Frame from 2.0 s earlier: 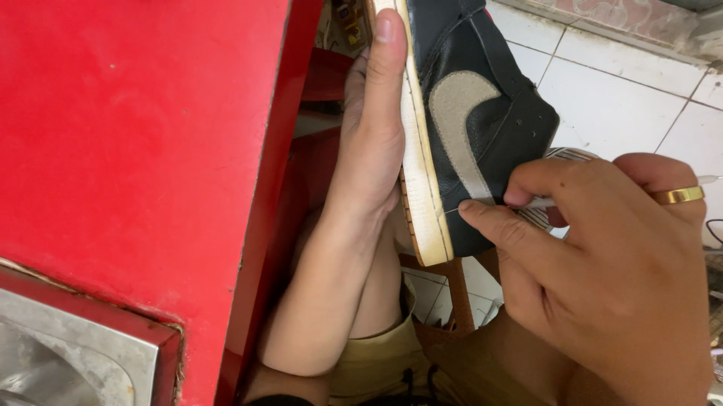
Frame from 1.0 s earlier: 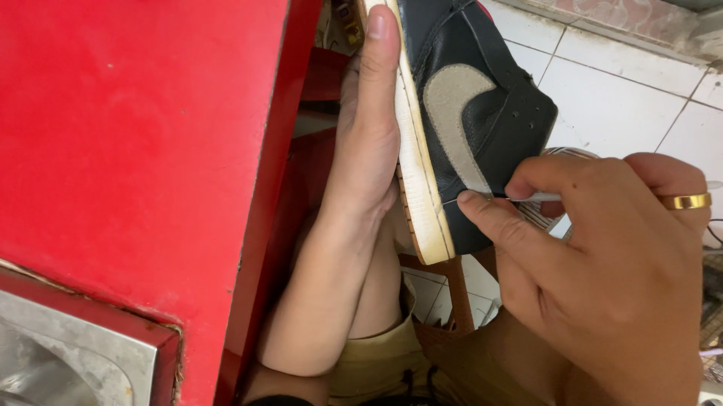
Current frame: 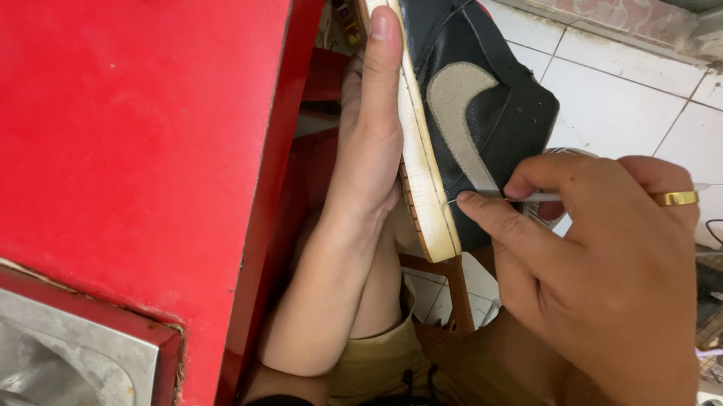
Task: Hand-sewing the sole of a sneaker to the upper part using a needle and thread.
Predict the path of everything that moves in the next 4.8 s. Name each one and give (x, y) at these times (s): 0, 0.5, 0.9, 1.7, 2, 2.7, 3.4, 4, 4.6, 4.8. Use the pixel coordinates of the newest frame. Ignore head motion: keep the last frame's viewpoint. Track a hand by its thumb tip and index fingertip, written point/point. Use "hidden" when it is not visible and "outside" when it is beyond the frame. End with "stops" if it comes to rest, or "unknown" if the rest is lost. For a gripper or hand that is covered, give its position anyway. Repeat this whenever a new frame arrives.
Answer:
black and grey sneaker: (465, 95) (463, 94) (461, 94) (457, 95) (457, 94) (468, 102) (528, 311) outside outside outside
white-handled metal hook pick: (550, 197) (554, 196) (554, 196) (550, 205) (555, 208) (589, 233) outside outside outside outside
left hand: (382, 20)/(410, 5) (377, 20)/(416, 1) (378, 19)/outside (366, 21)/outside (368, 21)/outside (385, 38)/(446, 8) (460, 247)/(663, 264) outside unknown
right hand: (538, 203)/(463, 210) (531, 196)/(470, 202) (530, 191)/(468, 203) (520, 198)/(466, 205) (529, 209)/(470, 204) (518, 223)/(484, 217) outside outside outside outside

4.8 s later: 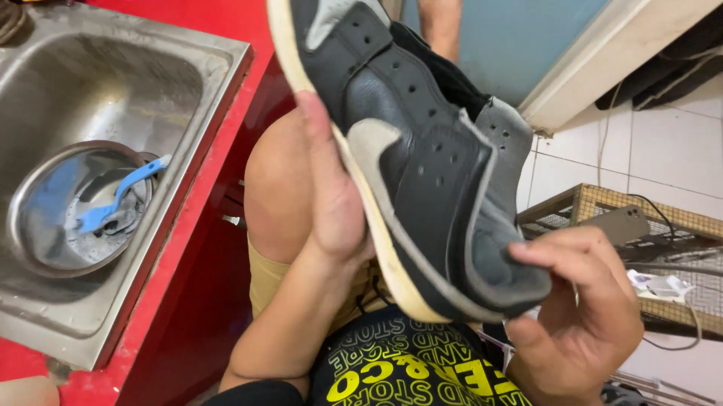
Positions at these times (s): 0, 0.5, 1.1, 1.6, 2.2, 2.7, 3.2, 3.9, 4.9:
black and grey sneaker: (412, 152) (394, 194) (392, 249) (384, 248) (387, 246) (363, 257) (323, 236) (324, 231) (332, 230)
white-handled metal hook pick: (520, 225) (508, 249) (476, 208) (468, 212) (479, 208) (464, 203) (408, 195) (400, 215) (407, 214)
left hand: (304, 100)/(394, 56) (363, 181)/(368, 136) (393, 242)/(389, 176) (404, 220)/(417, 162) (422, 197)/(438, 173) (359, 229)/(429, 170) (319, 216)/(367, 147) (344, 203)/(367, 141) (339, 181)/(374, 149)
right hand: (513, 320)/(518, 248) (504, 255)/(491, 237) (452, 213)/(466, 171) (422, 221)/(455, 177) (424, 224)/(466, 179) (431, 222)/(447, 179) (394, 193)/(391, 185) (383, 212)/(381, 206) (389, 214)/(374, 212)

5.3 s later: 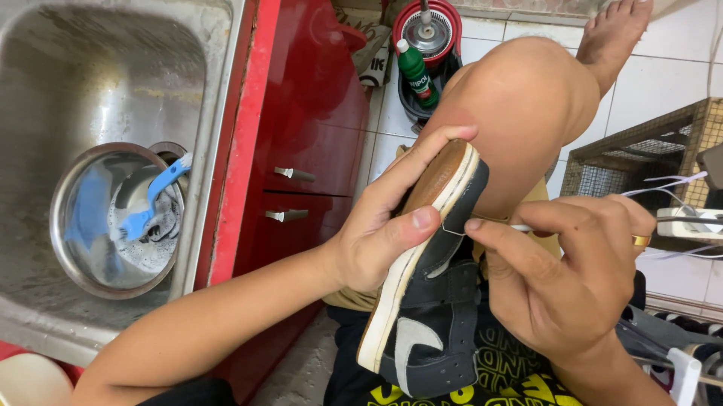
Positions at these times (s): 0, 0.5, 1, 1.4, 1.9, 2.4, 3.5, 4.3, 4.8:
white-handled metal hook pick: (529, 228) (529, 228) (530, 225) (531, 224) (533, 225) (535, 226) (538, 230) (539, 232) (550, 230)
right hand: (502, 224)/(470, 222) (501, 225)/(472, 224) (507, 217)/(472, 219) (516, 212)/(475, 218) (500, 215)/(476, 219) (496, 217)/(474, 218) (517, 211)/(482, 218) (505, 214)/(481, 223) (526, 208)/(490, 218)

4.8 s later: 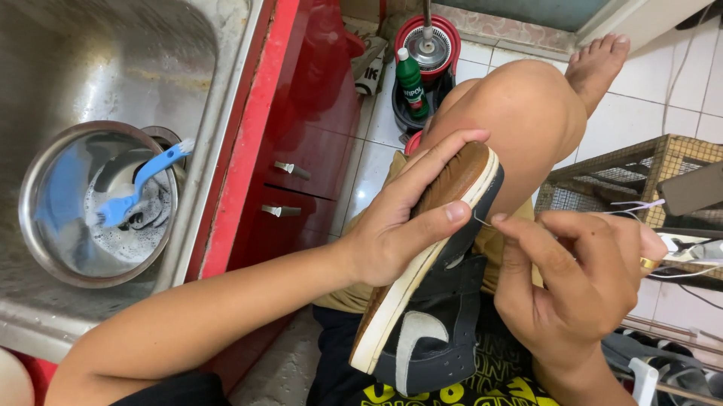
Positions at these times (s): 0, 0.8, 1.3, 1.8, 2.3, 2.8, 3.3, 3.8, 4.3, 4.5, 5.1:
black and grey sneaker: (430, 273) (429, 272) (430, 271) (430, 271) (428, 271) (427, 271) (429, 273) (429, 273) (433, 275) (435, 275) (615, 331)
white-handled metal hook pick: (554, 237) (552, 238) (554, 239) (555, 240) (558, 241) (557, 234) (534, 248) (533, 245) (547, 229) (556, 230) (689, 282)
left hand: (463, 204)/(484, 135) (462, 203)/(483, 136) (466, 205)/(484, 136) (468, 205)/(483, 137) (465, 204)/(483, 136) (464, 203)/(482, 134) (466, 205)/(479, 136) (468, 205)/(477, 136) (472, 211)/(485, 140) (472, 216)/(475, 137) (619, 365)/(691, 270)
right hand: (531, 216)/(497, 222) (522, 218)/(491, 225) (528, 216)/(493, 225) (531, 217)/(495, 226) (525, 221)/(501, 228) (526, 212)/(499, 220) (480, 223)/(491, 219) (483, 212)/(489, 226) (529, 223)/(525, 232) (547, 239)/(508, 222) (718, 285)/(653, 258)

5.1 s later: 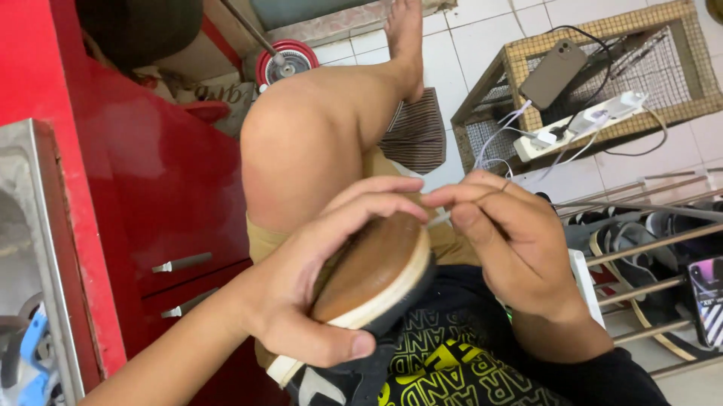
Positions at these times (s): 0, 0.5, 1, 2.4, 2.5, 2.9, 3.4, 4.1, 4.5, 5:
black and grey sneaker: (361, 310) (433, 257) (430, 248) (466, 254) (471, 267) (434, 313) (300, 327) (241, 314) (249, 321) (254, 304)
white-handled metal hook pick: (450, 214) (475, 113) (460, 115) (496, 109) (508, 113) (534, 170) (456, 184) (350, 236) (343, 227) (345, 242)
left hand: (367, 341)/(415, 217) (467, 220)/(496, 141) (478, 179)/(478, 134) (502, 206)/(509, 132) (512, 226)/(524, 138) (494, 296)/(520, 191) (316, 251)/(346, 178) (250, 225)/(284, 194) (239, 222)/(285, 194) (244, 204)/(283, 178)
right hand: (459, 210)/(427, 205) (682, 335)/(702, 326) outside outside outside (563, 155)/(517, 153) (441, 180)/(440, 148) (327, 218)/(321, 229) (325, 211)/(320, 214) (322, 238)/(311, 236)

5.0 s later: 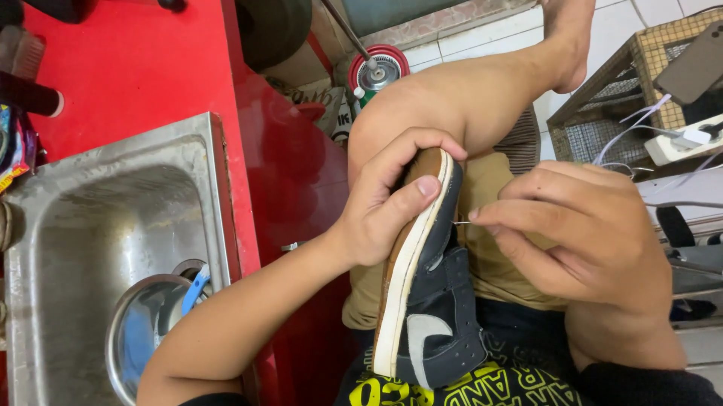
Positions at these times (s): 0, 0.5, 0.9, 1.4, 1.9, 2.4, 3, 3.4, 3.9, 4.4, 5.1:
black and grey sneaker: (429, 274) (421, 274) (429, 270) (424, 270) (420, 270) (427, 272) (416, 268) (414, 265) (414, 259) (409, 257) (403, 258)
white-handled metal hook pick: (520, 222) (508, 228) (510, 218) (502, 230) (486, 211) (494, 214) (536, 207) (512, 235) (496, 238) (511, 217) (520, 201)
left hand: (434, 176)/(459, 157) (438, 183)/(454, 159) (439, 178)/(449, 157) (442, 173)/(447, 152) (434, 170)/(437, 148) (440, 175)/(446, 151) (435, 174)/(446, 159) (433, 171)/(448, 156) (423, 170)/(440, 156) (408, 181)/(440, 162) (407, 189)/(437, 166)
right hand: (492, 218)/(480, 215) (479, 222)/(468, 228) (479, 213)/(477, 216) (457, 205)/(458, 215) (454, 204)/(463, 214) (469, 221)/(474, 220) (491, 196)/(507, 210) (497, 234)/(495, 230) (476, 239)/(466, 233) (493, 208)/(478, 210) (498, 188)/(484, 198)

